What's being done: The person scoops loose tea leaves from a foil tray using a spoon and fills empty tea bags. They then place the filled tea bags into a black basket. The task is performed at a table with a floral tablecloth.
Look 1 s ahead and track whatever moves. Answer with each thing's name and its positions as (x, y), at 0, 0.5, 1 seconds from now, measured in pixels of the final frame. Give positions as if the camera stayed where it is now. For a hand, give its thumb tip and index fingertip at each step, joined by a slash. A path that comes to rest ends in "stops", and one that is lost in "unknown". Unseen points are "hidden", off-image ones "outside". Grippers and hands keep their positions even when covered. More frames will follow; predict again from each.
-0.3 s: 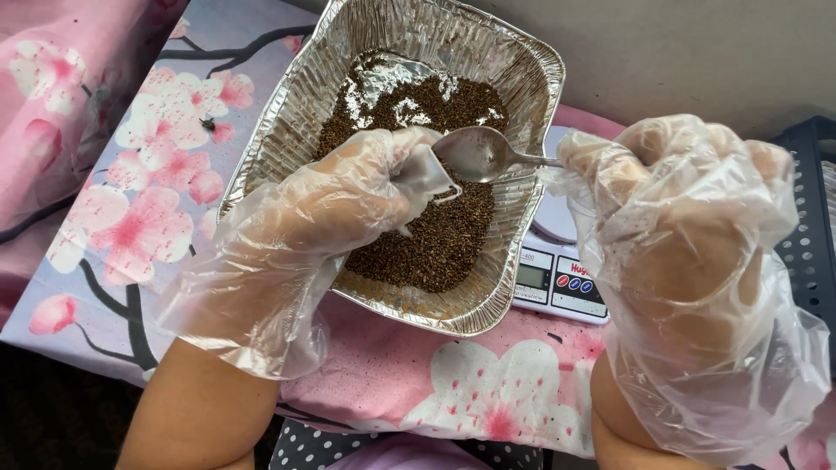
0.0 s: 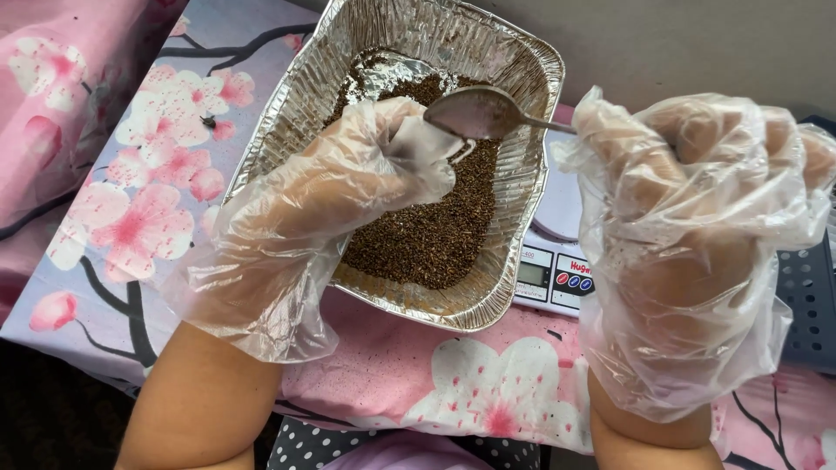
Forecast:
metal spoon: (509, 117) (488, 134) (437, 202)
white drawstring tea bag: (423, 144) (374, 60) (397, 81)
left hand: (437, 180)/(416, 166) (419, 113)/(415, 107) (432, 145)/(426, 135)
right hand: (590, 140)/(603, 158) (520, 131)/(555, 137) (478, 191)/(491, 189)

